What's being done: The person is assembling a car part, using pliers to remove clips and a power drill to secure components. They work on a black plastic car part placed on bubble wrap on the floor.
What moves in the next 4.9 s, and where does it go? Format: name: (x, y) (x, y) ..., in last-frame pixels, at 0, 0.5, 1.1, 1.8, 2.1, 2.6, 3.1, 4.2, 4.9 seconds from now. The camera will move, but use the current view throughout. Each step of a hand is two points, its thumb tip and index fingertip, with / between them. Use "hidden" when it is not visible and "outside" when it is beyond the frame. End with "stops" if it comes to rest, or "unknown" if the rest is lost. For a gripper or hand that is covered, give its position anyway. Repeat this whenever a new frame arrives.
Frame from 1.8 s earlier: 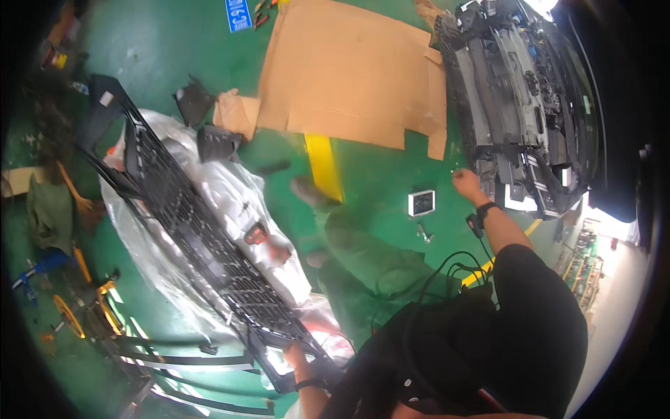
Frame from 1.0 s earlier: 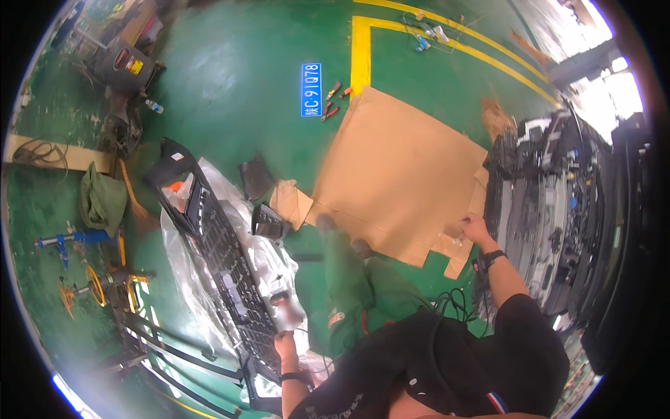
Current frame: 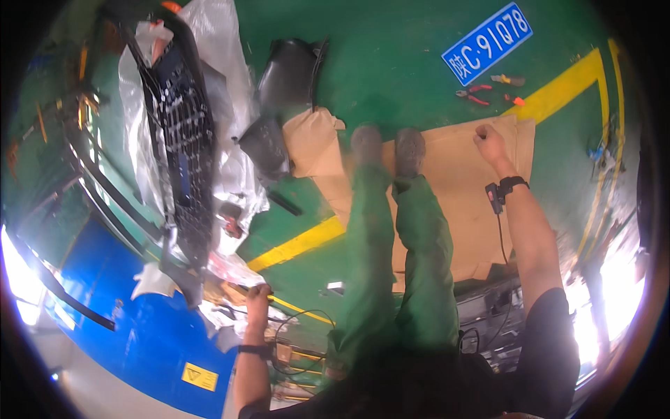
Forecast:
red-handled cutting pliers: (473, 94) (473, 94) (466, 95) (405, 109) (394, 105) (400, 110) (404, 110) (398, 116) (337, 130)
black plastic cover holding screws: (264, 147) (264, 147) (269, 150) (273, 148) (286, 128) (358, 66) (370, 49) (380, 70) (380, 70)
small torn cardboard piece: (313, 144) (313, 144) (313, 144) (313, 144) (313, 144) (313, 144) (313, 144) (313, 144) (262, 187)
left hand: (266, 287)/(268, 286) (261, 190)/(260, 191) (262, 179)/(260, 175) (267, 181)/(263, 172) (275, 161)/(271, 152) (337, 95)/(331, 85) (359, 79)/(351, 72) (346, 112)/(337, 101) (265, 208)/(261, 205)
right hand: (477, 136)/(480, 131) (486, 112)/(491, 99) (477, 104)/(479, 100) (420, 103)/(418, 89) (413, 102)/(403, 93) (415, 106)/(406, 96) (420, 105)/(412, 97) (416, 107)/(408, 99) (367, 123)/(355, 94)

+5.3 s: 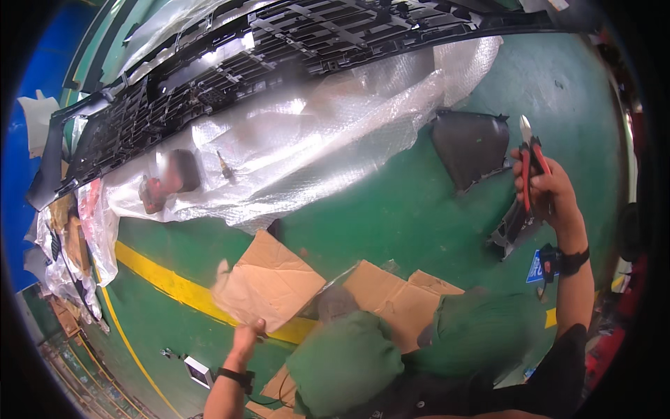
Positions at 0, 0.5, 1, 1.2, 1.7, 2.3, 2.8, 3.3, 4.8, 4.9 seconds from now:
red-handled cutting pliers: (531, 159) (588, 141) (436, 66) (372, 58) (340, 72) (337, 64) (336, 72) (337, 74) (335, 69) (333, 68)
small torn cardboard piece: (268, 283) (254, 279) (254, 279) (254, 279) (254, 279) hidden hidden hidden hidden hidden
left hand: (259, 317)/(263, 327) (240, 216)/(239, 224) (268, 136)/(262, 137) (269, 145)/(263, 145) (269, 158)/(264, 155) (268, 159)/(262, 154) (269, 160)/(264, 155) (267, 151)/(262, 145) stops
right hand: (538, 179)/(516, 148) (599, 144)/(574, 124) (440, 68)/(428, 73) (383, 75)/(381, 74) (335, 76)/(344, 88) (352, 61)/(352, 63) (350, 64)/(351, 66) (352, 64)/(349, 72) (350, 64)/(353, 66) (353, 59)/(351, 60)

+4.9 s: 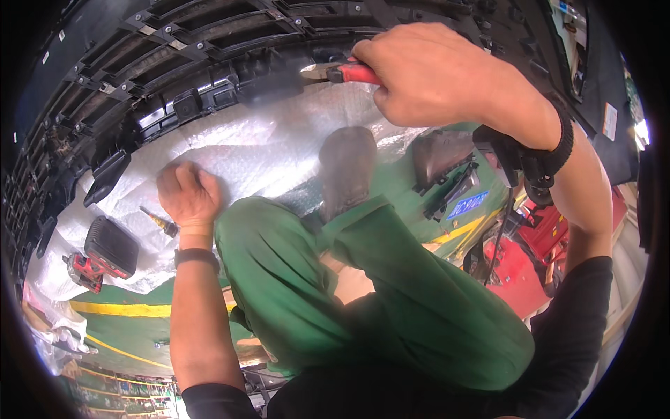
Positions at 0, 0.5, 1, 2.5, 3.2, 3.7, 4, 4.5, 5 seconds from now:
red-handled cutting pliers: (342, 73) (332, 76) (336, 74) (335, 75) (327, 78) (328, 80) (330, 84) (332, 86) (362, 107)
left hand: (201, 171)/(193, 165) (201, 170)/(192, 163) (202, 170)/(192, 162) (204, 173)/(196, 166) (203, 175)/(195, 167) (203, 171)/(196, 165) (205, 170)/(198, 163) (205, 166)/(196, 160) (211, 161)/(202, 155)
right hand: (395, 86)/(378, 66) (357, 82)/(376, 78) (387, 74)/(373, 66) (374, 80)/(366, 66) (372, 77)/(370, 68) (377, 94)/(374, 91) (375, 108)/(376, 103) (371, 102)/(379, 103) (388, 124)/(369, 132)

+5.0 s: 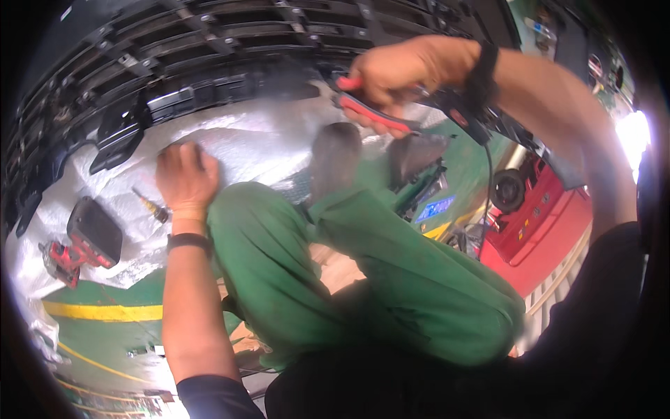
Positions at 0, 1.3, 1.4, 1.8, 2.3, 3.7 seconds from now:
red-handled cutting pliers: (361, 105) (290, 158) (304, 160) (243, 83) (224, 99) (202, 153)
right hand: (382, 120)/(364, 126) (302, 183)/(300, 179) (321, 186)/(319, 180) (295, 93)/(319, 86) (271, 90)/(298, 102) (203, 142)/(212, 163)

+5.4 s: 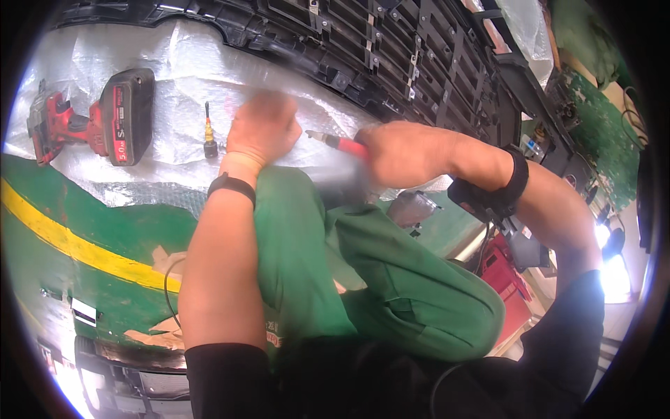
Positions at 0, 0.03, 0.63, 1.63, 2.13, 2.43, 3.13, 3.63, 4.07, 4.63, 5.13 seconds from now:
red-handled cutting pliers: (343, 145) (343, 144) (321, 111) (316, 114) (318, 110) (310, 117) (304, 125) (347, 137) outside outside outside
left hand: (288, 116)/(283, 110) (288, 116)/(283, 110) (282, 121)/(277, 116) (315, 105)/(311, 107) (309, 94)/(312, 109) (303, 92)/(309, 111) (248, 62)/(254, 55) (249, 52)/(247, 43) (230, 55)/(232, 58) (357, 34)/(312, 13) (325, 10)/outside
right hand: (376, 165)/(378, 162) (375, 169)/(378, 166) (332, 142)/(331, 134) (333, 149)/(339, 121) (320, 149)/(331, 134) (330, 123)/(319, 126) (334, 127)/(326, 141) (351, 152)/(351, 135) (455, 26)/(434, 41) (479, 9)/(494, 39) outside

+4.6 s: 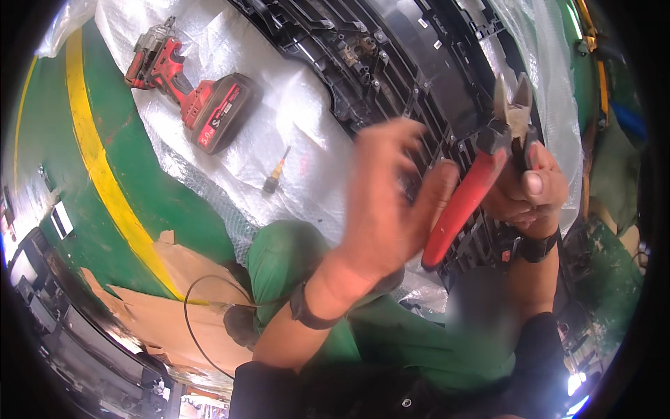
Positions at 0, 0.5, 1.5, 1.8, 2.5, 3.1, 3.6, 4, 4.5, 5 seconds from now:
red-handled cutting pliers: (494, 152) (393, 91) (367, 86) (352, 104) (351, 108) (356, 107) (343, 106) (347, 93) (363, 83) (373, 80)
left hand: (436, 161)/(413, 130) (422, 130)/(410, 111) (345, 69)/(344, 53) (338, 74)/(334, 55) (352, 77)/(356, 56) (332, 79)/(334, 85) (304, 76)/(318, 66) (296, 75)/(310, 63) (299, 78)/(311, 65) (307, 79)/(316, 66)
right hand: (520, 170)/(524, 192) (429, 106)/(434, 124) (349, 90)/(361, 99) (349, 85)/(361, 84) (346, 87)/(361, 87) (340, 72)/(315, 32) (330, 61)/(314, 53) (356, 33)/(342, 18) (380, 24)/(387, 24) (404, 21)/(400, 27)

